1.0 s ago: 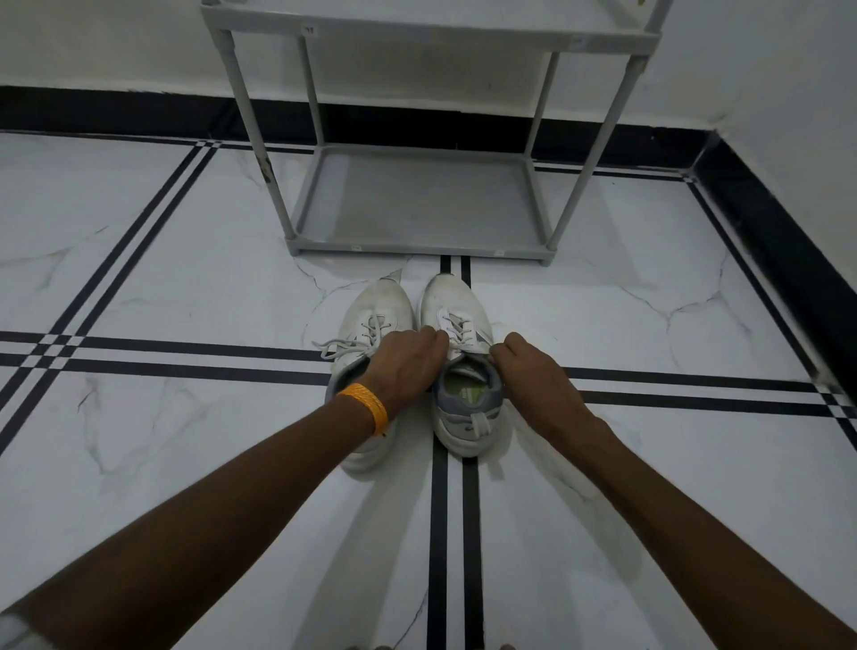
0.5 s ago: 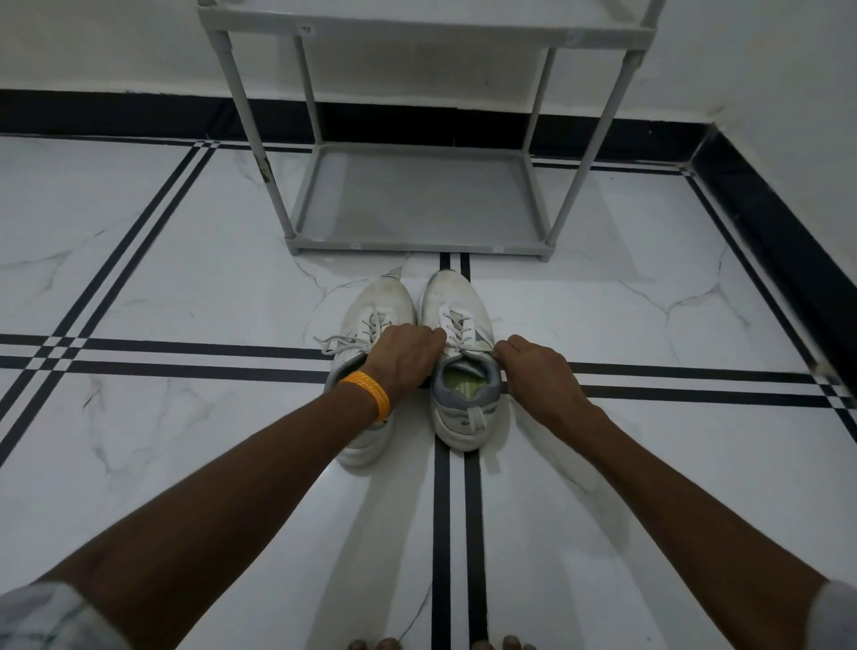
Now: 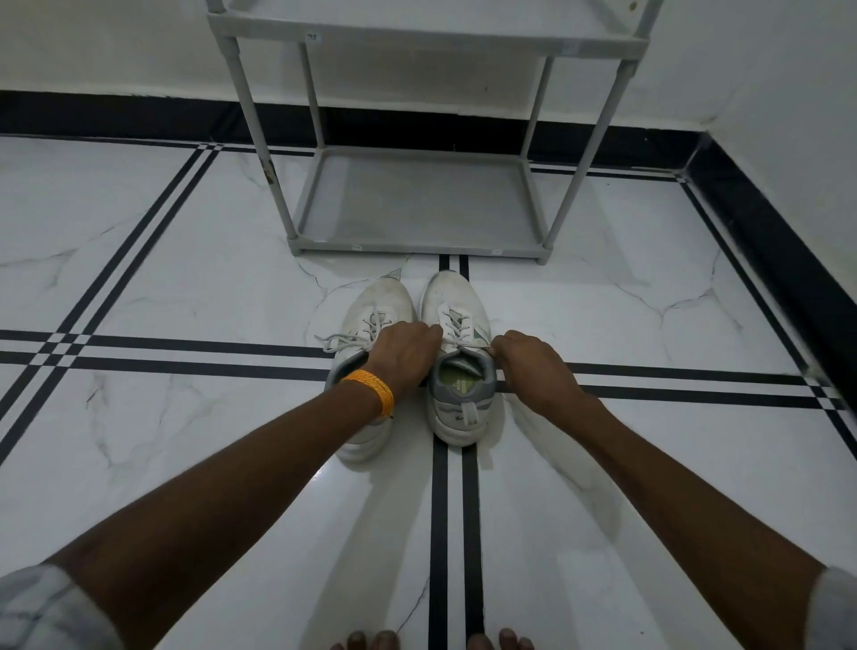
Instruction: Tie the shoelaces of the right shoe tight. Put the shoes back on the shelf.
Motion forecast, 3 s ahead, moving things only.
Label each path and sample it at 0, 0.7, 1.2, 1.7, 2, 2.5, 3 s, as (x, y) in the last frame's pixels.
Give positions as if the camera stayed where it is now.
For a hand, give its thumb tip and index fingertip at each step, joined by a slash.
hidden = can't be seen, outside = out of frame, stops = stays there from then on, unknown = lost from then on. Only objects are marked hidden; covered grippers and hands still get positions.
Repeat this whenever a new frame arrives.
white sneaker: (360, 351) (378, 356) (398, 325) (397, 65) outside outside outside
white sneaker: (459, 355) (452, 352) (469, 325) (552, 61) outside outside outside
left hand: (426, 347)/(428, 336) (356, 359)/(347, 343) (374, 345)/(362, 303) (338, 79)/(332, 33) outside outside outside
right hand: (500, 364)/(501, 363) (470, 358)/(481, 351) (499, 344)/(496, 325) (633, 71)/(604, 58) outside outside outside

